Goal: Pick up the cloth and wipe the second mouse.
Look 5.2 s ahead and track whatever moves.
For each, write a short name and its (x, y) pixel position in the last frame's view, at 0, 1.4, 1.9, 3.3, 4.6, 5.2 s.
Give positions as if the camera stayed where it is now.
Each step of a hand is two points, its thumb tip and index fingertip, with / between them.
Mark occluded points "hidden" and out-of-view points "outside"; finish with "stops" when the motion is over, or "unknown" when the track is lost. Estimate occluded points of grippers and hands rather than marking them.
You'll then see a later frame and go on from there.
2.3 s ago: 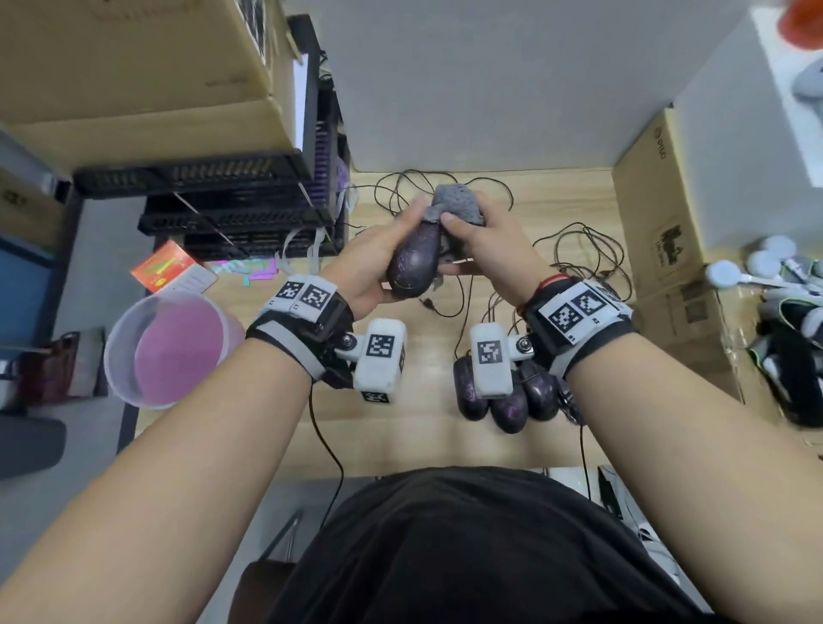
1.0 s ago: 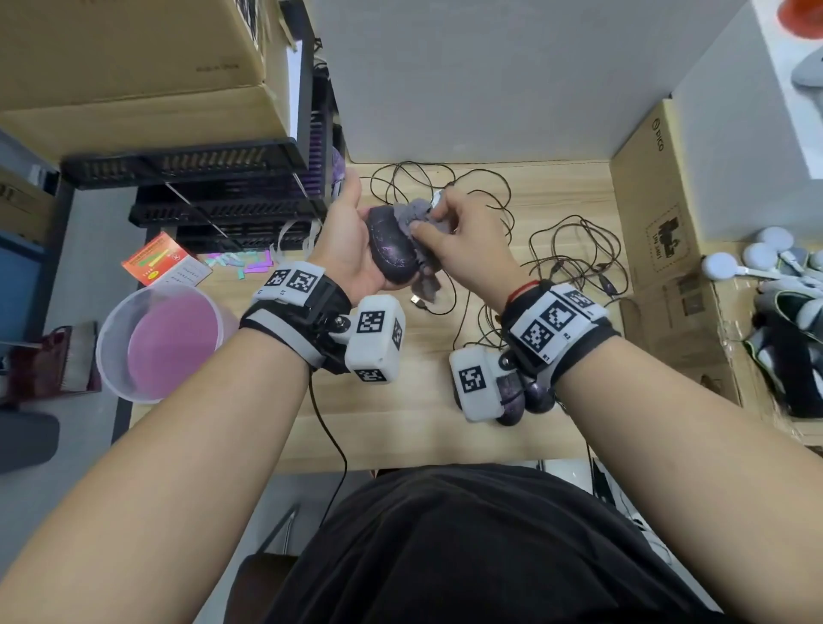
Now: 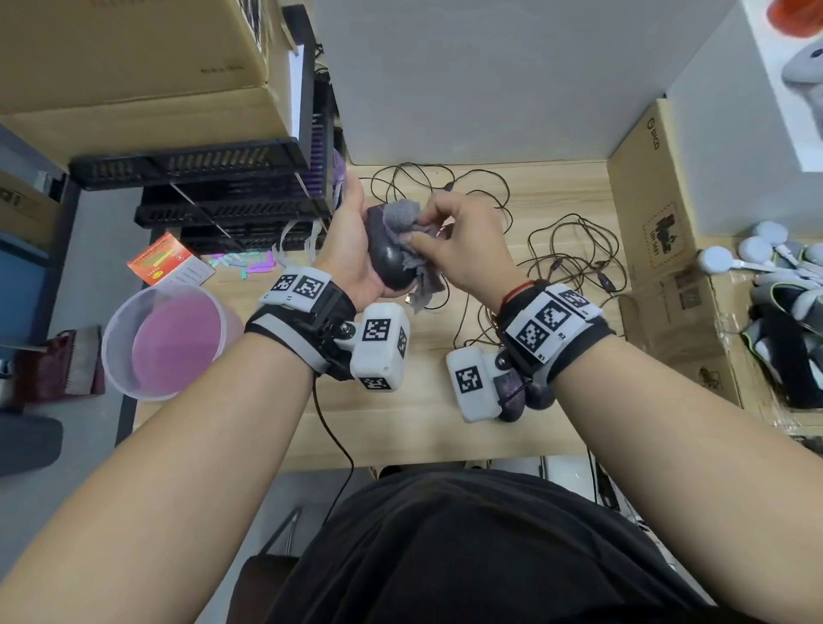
black wired mouse: (387, 247) (403, 243) (428, 239) (388, 219) (411, 226) (403, 228)
grey cloth: (410, 238) (407, 227) (442, 200) (419, 244) (432, 216) (422, 244)
left hand: (357, 179)/(423, 220) (399, 215)/(404, 180) (426, 222)/(432, 197) (401, 205)/(402, 215) (401, 217)/(401, 204) (395, 198)/(397, 204)
right hand: (403, 239)/(421, 231) (409, 243)/(396, 223) (436, 194)/(429, 177) (415, 270)/(406, 258) (427, 228)/(426, 215) (420, 260)/(412, 243)

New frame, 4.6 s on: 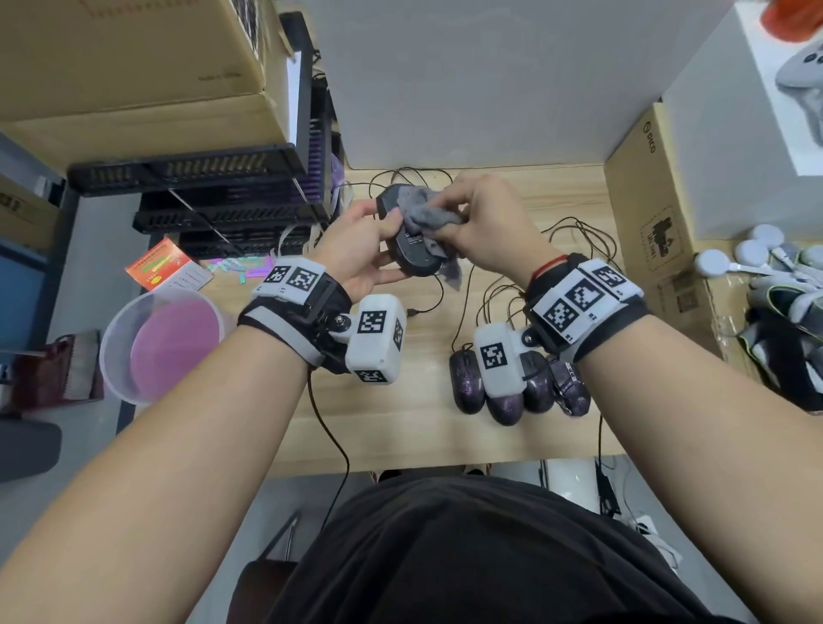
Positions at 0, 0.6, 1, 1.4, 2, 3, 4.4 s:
black wired mouse: (408, 232) (399, 233) (402, 223) (400, 219) (411, 233) (406, 230) (409, 213)
grey cloth: (428, 221) (419, 250) (421, 200) (426, 240) (439, 230) (442, 211) (450, 202)
left hand: (398, 223)/(398, 209) (392, 204)/(394, 209) (389, 198)/(403, 205) (403, 204)/(411, 208) (414, 221)/(423, 227) (448, 244)/(411, 200) (398, 198)/(397, 187)
right hand: (424, 233)/(423, 220) (417, 265)/(409, 249) (412, 218)/(408, 201) (410, 257)/(403, 242) (418, 222)/(429, 216) (424, 215)/(418, 183) (437, 195)/(442, 180)

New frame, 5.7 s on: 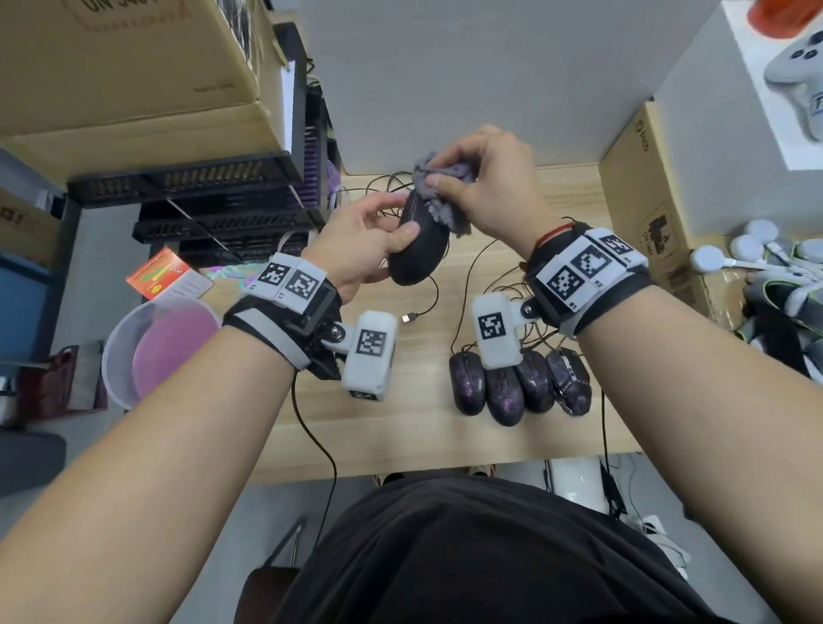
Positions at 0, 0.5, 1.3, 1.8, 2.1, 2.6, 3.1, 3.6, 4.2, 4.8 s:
black wired mouse: (418, 239) (412, 247) (399, 195) (395, 198) (399, 201) (409, 198) (396, 212) (395, 211) (417, 238) (444, 203)
grey cloth: (440, 190) (433, 213) (443, 211) (436, 238) (425, 215) (447, 203) (446, 229) (439, 235) (455, 205) (454, 284)
left hand: (413, 227)/(414, 201) (419, 239)/(416, 214) (381, 191)/(399, 178) (373, 193)/(391, 187) (400, 202)/(400, 199) (391, 198)/(398, 199) (401, 171)/(417, 199) (405, 171)/(421, 203) (450, 216)/(426, 211) (459, 172)/(454, 193)
right hand: (427, 177)/(429, 165) (419, 201)/(417, 194) (433, 201)/(448, 192) (424, 237)/(441, 223) (412, 230)/(422, 211) (442, 189)/(456, 181) (428, 226)/(436, 212) (416, 241)/(419, 222) (441, 201)/(442, 186) (455, 269)/(453, 264)

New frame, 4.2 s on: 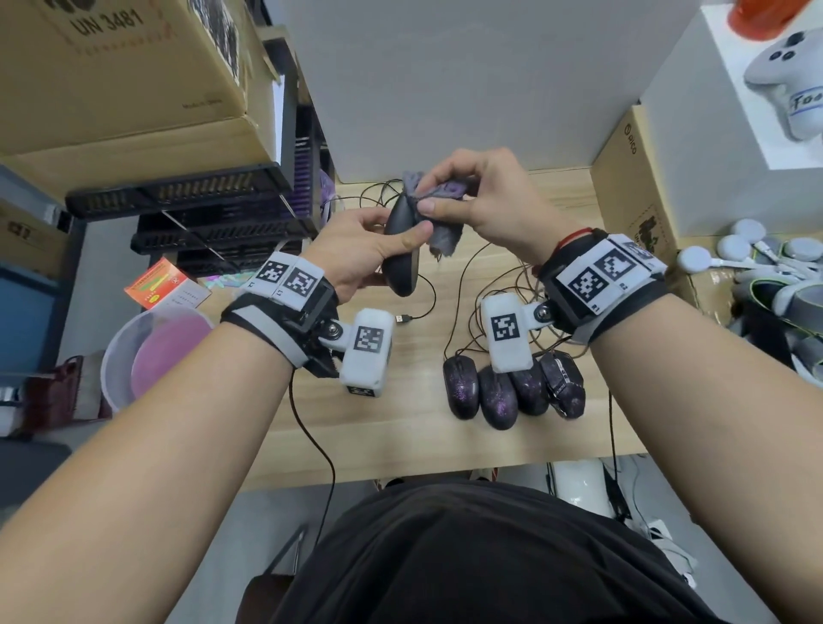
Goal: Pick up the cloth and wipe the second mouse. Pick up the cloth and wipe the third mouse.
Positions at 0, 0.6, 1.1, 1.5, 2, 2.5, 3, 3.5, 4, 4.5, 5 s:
black wired mouse: (401, 244) (425, 210) (396, 232) (375, 252) (367, 252) (392, 249) (398, 242) (383, 254) stops
grey cloth: (440, 211) (443, 289) (423, 265) (414, 352) (411, 349) (411, 349) (411, 349) (411, 349) (411, 349) (434, 327) (506, 316)
left hand: (431, 222)/(411, 218) (438, 179)/(435, 199) (407, 204)/(404, 218) (401, 230)/(379, 234) (397, 241)/(369, 238) (406, 255)/(382, 239) (415, 251)/(384, 237) (360, 267)/(350, 251) (376, 312)/(372, 307) (391, 327)/(402, 321) (486, 394)/(435, 366)
right hand: (422, 207)/(423, 193) (441, 274)/(439, 269) (428, 247)/(426, 240) (413, 336)/(405, 328) (400, 284)/(411, 285) (401, 181)/(414, 157) (399, 243)/(409, 247) (392, 254)/(394, 249) (391, 323)/(398, 308) (438, 318)/(441, 319) (511, 309)/(511, 305)

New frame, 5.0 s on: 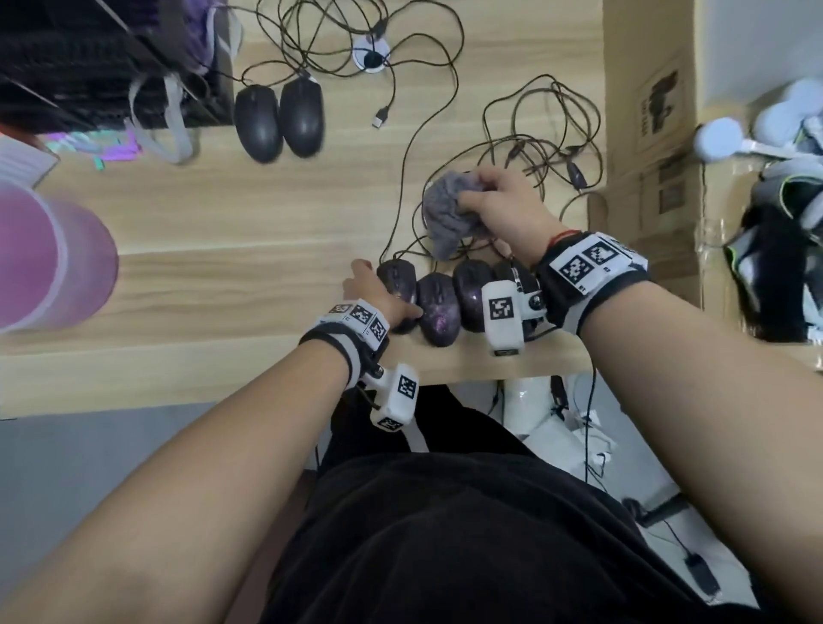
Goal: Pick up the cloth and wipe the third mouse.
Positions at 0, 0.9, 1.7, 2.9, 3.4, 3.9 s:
grey cloth: (451, 212) (354, 163) (251, 80) (211, 140) (251, 100) (251, 28)
black wired mouse with purple smears: (397, 292) (266, 253) (201, 116) (214, 85) (222, 71) (235, 65)
left hand: (424, 308)/(368, 272) (299, 260)/(279, 262) outside/(258, 76) (167, 28)/(257, 61) (156, 5)/(260, 38) outside
right hand: (459, 203)/(459, 198) (366, 152)/(365, 145) (204, 100)/(244, 73) (196, 181)/(190, 149) (215, 109)/(213, 73) (198, 0)/outside

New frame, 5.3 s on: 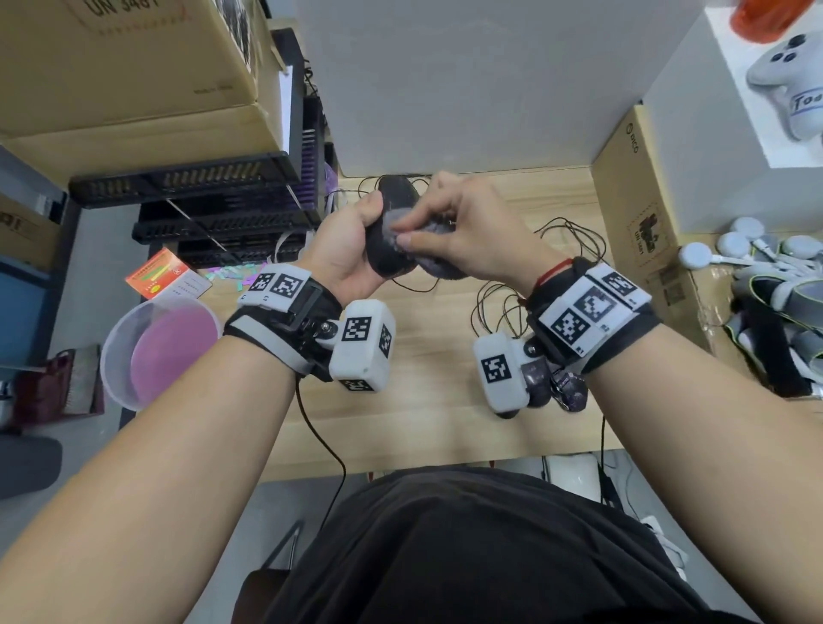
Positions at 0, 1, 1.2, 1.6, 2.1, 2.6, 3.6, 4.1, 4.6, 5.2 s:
grey cloth: (424, 244) (434, 213) (424, 243) (417, 255) (428, 249) (439, 203) (444, 207) (443, 200) (427, 227) (446, 201)
black wired mouse with purple smears: (390, 228) (400, 243) (389, 234) (382, 227) (387, 228) (408, 246) (414, 247) (406, 240) (387, 240) (392, 226)
left hand: (374, 195)/(410, 210) (392, 204)/(404, 202) (385, 205)/(396, 196) (377, 200)/(385, 195) (381, 197)/(388, 190) (403, 212)/(410, 197) (386, 150)/(448, 213) (400, 171)/(427, 199) (373, 185)/(408, 209) (370, 177)/(393, 192)
right hand: (397, 242)/(393, 227) (407, 206)/(408, 188) (394, 246)/(386, 230) (392, 260)/(383, 246) (394, 248)/(389, 231) (414, 184)/(416, 174) (417, 188)/(422, 183) (427, 198)/(427, 168) (415, 231)/(404, 206) (426, 195)/(436, 182)

